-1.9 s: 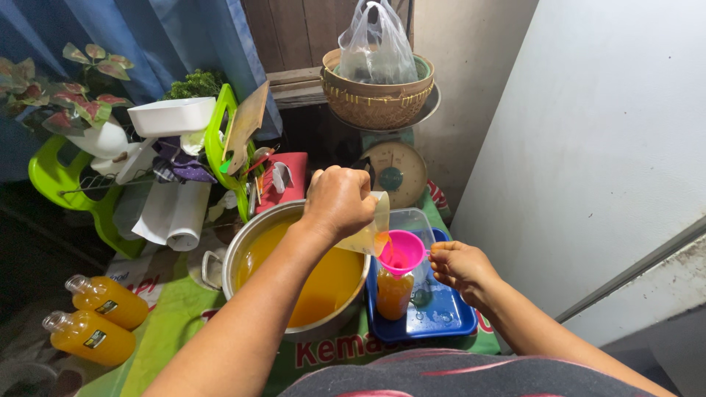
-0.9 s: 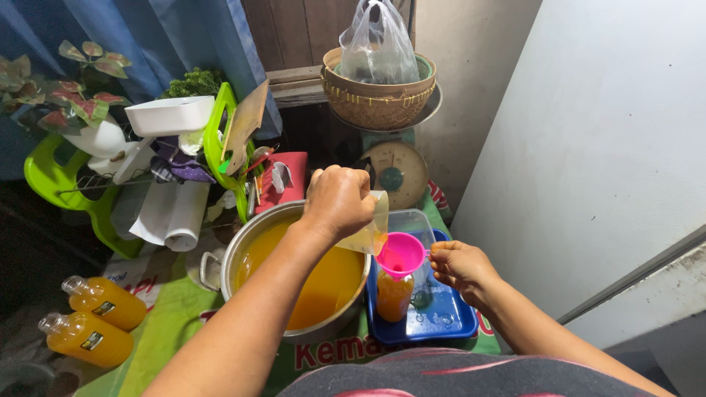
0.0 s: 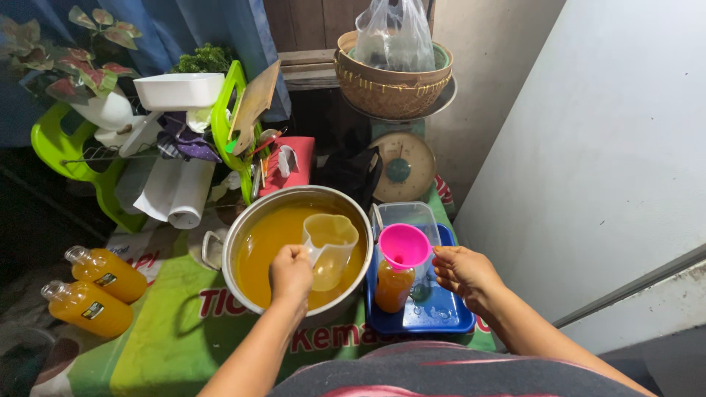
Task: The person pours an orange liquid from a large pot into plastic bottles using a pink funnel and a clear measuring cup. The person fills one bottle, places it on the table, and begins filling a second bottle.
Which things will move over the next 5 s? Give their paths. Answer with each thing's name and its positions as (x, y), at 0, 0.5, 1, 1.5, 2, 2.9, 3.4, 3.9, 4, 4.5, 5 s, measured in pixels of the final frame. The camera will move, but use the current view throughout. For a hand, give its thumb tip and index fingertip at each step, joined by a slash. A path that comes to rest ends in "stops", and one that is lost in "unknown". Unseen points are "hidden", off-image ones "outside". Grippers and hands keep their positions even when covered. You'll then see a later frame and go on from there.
clear plastic measuring cup: (329, 249) (330, 268) (314, 282) (299, 289) (297, 287) (299, 274) (330, 224) (399, 211) (424, 210) (455, 268) (447, 290)
pink funnel: (404, 246) (403, 249) (403, 239) (327, 234) (404, 215) (395, 248) stops
left hand: (305, 250)/(310, 252) (319, 288)/(321, 290) (329, 314)/(323, 320) (317, 321)/(313, 323) (317, 314)/(309, 322) (300, 294)/(298, 296) (345, 254)/(344, 256) (388, 260)/(385, 258) (390, 264)/(388, 262) (395, 281)/(392, 276) (392, 294)/(388, 288)
right hand: (437, 249)/(435, 254) (435, 250)/(432, 254) (436, 238)/(434, 244) (372, 231)/(366, 234) (435, 214)/(429, 216) (422, 240)/(423, 242) (367, 231)/(363, 247) (413, 230)/(404, 232) (438, 231)/(427, 231) (463, 294)/(454, 294) (477, 327)/(462, 316)

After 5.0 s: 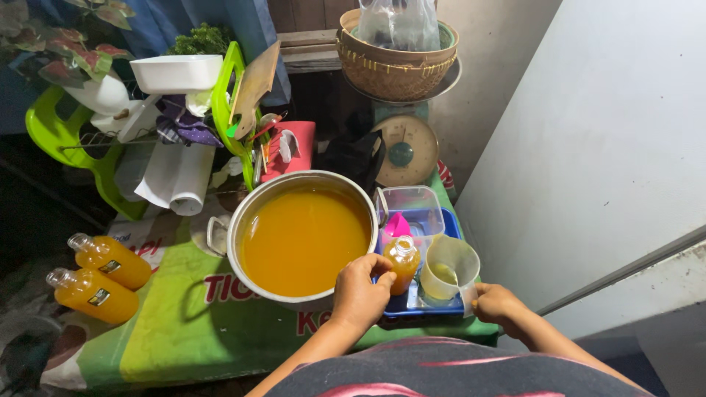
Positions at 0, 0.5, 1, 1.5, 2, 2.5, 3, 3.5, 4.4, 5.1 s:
clear plastic measuring cup: (448, 270) (448, 290) (448, 290) (448, 290) (448, 290) (448, 290) hidden hidden hidden hidden
clear plastic bottle: (400, 265) (400, 265) (398, 270) (398, 274) (401, 260) (327, 311) (204, 391) outside (185, 396) outside
left hand: (392, 275)/(388, 269) (394, 278)/(389, 271) (395, 278)/(378, 249) (385, 273)/(372, 267) (345, 252)/(373, 268) (311, 275)/(350, 275) (242, 315)/(281, 309) (220, 325)/(256, 326) (215, 361)/(189, 332) (209, 364)/(180, 331)
right hand: (476, 307)/(461, 297) (481, 297)/(471, 291) (398, 256)/(406, 227) (393, 260)/(398, 242) (391, 231)/(397, 203) (327, 263)/(333, 224) (228, 323)/(234, 280) (216, 319)/(223, 283) (256, 313)/(238, 302) (239, 308)/(214, 309)

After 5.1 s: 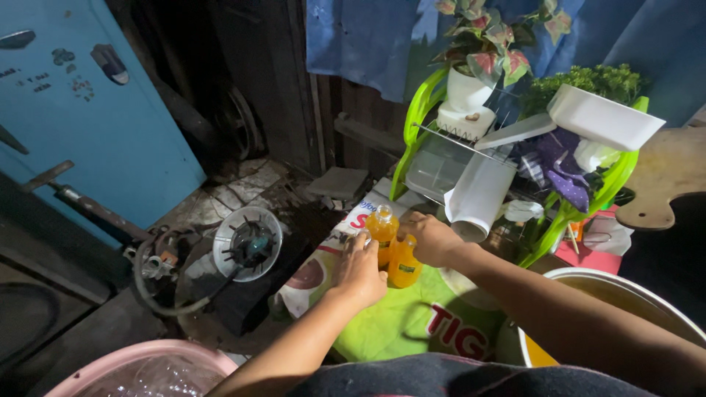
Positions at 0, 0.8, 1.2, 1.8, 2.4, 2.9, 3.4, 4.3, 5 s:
clear plastic bottle: (405, 261) (323, 184) stops
clear plastic bottle: hidden hidden hidden hidden hidden (247, 264) (225, 236) (200, 219) (391, 207)
left hand: (383, 275)/(372, 240) (344, 262)/(325, 226) (323, 260)/(293, 223) (299, 267)/(269, 232) (230, 263)/(206, 247) (238, 257)/(221, 243) (245, 235)/(226, 226) (162, 203)/(156, 222) (343, 234)/(369, 238)
right hand: (419, 248)/(399, 239) (349, 251)/(355, 212) (329, 246)/(339, 204) (298, 255)/(303, 214) (288, 290)/(297, 260) (285, 302)/(291, 261) (259, 276)/(252, 246) (280, 219)/(295, 204) (395, 185)/(394, 173)

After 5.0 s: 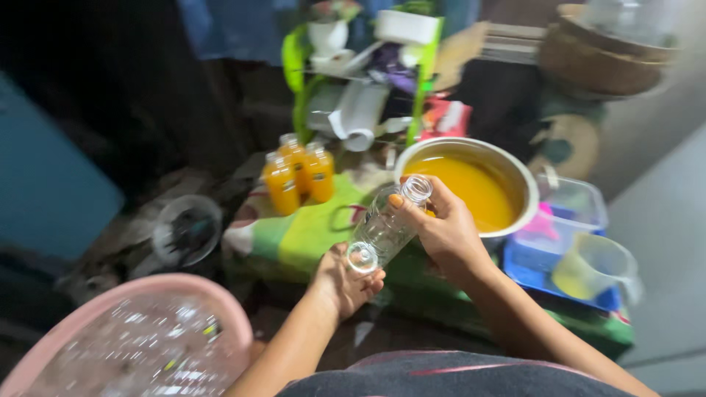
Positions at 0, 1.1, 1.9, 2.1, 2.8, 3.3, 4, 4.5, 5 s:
clear plastic measuring cup: (596, 269) (596, 269) (596, 269) (596, 269) (596, 269) (596, 269) (596, 269) (596, 269) outside
pink funnel: (537, 224) (537, 224) (537, 224) (537, 224) (649, 297) (701, 280) outside outside outside
clear plastic bottle: (386, 226) (540, 252) (563, 268) (567, 284) (668, 337) (668, 337) (645, 309) (642, 318) (661, 317)
left hand: (345, 242)/(372, 250) (513, 257)/(498, 231) (545, 279)/(541, 255) (557, 281)/(547, 255) (627, 302)/(618, 275) (635, 300)/(626, 276) (652, 306)/(640, 278) (641, 307)/(629, 275) (650, 313)/(634, 279)
right hand: (396, 202)/(400, 187) (515, 238)/(530, 219) (533, 267)/(552, 244) (571, 286)/(570, 253) (627, 296)/(632, 290) (689, 307)/(683, 304) outside outside outside

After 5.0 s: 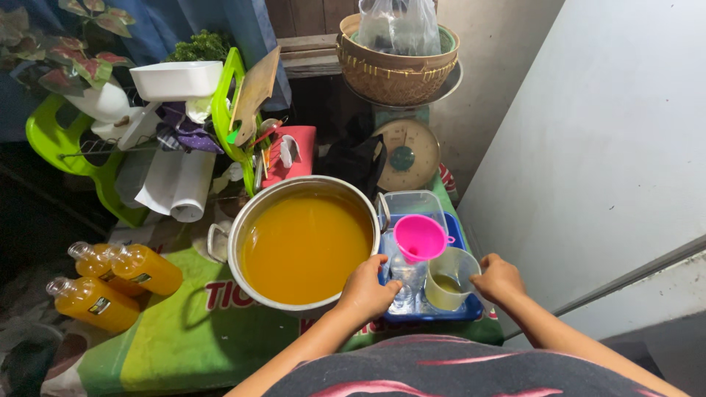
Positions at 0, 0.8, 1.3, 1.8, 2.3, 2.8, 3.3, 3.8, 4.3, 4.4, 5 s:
clear plastic measuring cup: (451, 279) (508, 221) (394, 220) (317, 211) (344, 232) (364, 218) (394, 218) (406, 215) (413, 215) (414, 214) (426, 214)
left hand: (400, 284)/(383, 256) (411, 232)/(401, 218) (439, 239)/(414, 225) (345, 202)/(350, 200) (323, 193)/(322, 206) (345, 178)/(336, 184) (383, 180)/(366, 182) (394, 184)/(380, 182) (398, 184)/(389, 185) (399, 185)/(390, 186) (405, 185)/(399, 187)
right hand: (475, 277)/(484, 266) (549, 192)/(551, 192) (437, 175)/(444, 149) (389, 177)/(397, 166) (452, 234)/(452, 238) (444, 234)/(443, 240) (444, 235)/(444, 242) (449, 237)/(449, 245) stops

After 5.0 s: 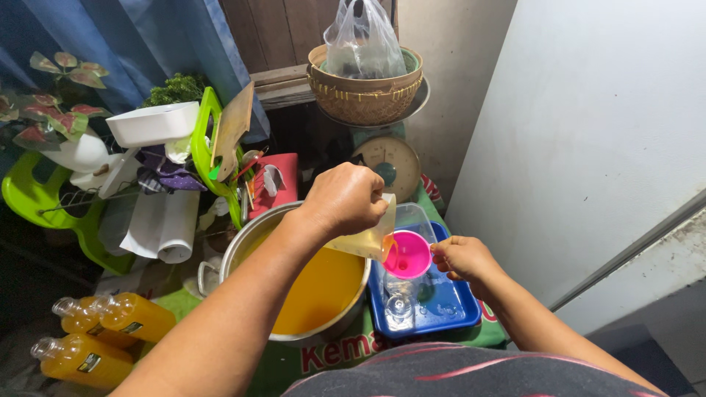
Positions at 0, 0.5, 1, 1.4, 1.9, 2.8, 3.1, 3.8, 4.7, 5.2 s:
clear plastic measuring cup: (365, 233) (369, 235) (374, 238) (381, 244) (374, 224) (257, 263) (266, 272) (303, 289) (315, 248) (332, 225)
left hand: (380, 202)/(375, 204) (384, 203)/(377, 206) (386, 207)/(380, 211) (402, 214)/(393, 217) (377, 195)/(368, 199) (285, 271)/(285, 271) (292, 279)/(293, 280) (300, 276)/(294, 279) (293, 226)/(290, 236) (316, 196)/(311, 205)

